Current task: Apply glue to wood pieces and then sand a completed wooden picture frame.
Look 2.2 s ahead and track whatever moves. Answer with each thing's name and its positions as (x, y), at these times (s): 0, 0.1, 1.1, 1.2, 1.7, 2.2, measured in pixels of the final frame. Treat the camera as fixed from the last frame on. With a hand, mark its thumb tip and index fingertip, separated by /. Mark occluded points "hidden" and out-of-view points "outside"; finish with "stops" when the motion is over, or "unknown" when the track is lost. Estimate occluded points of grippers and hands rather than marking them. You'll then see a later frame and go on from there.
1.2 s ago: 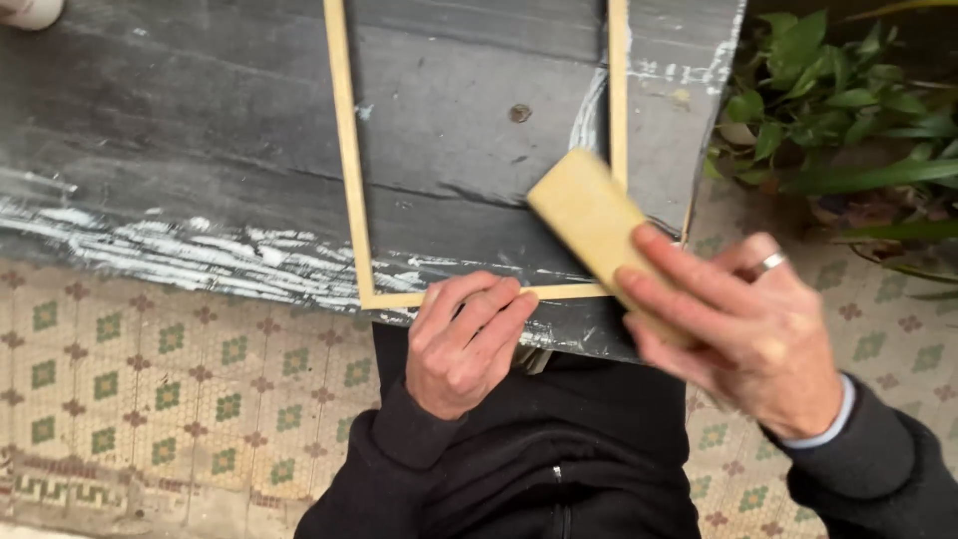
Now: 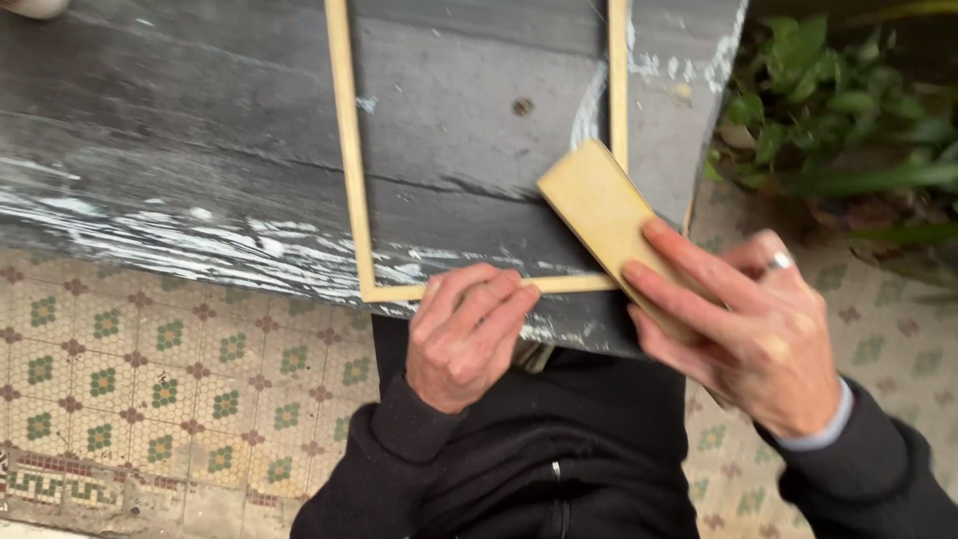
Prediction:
yellow rectangular sanding block: (627, 240) (627, 247) (632, 240) (610, 231) (617, 251) (615, 209)
right hand: (650, 322)/(642, 273) (644, 320)/(639, 273) (644, 324)/(634, 270) (638, 310)/(629, 259) (656, 314)/(641, 268) (661, 287)/(653, 236)

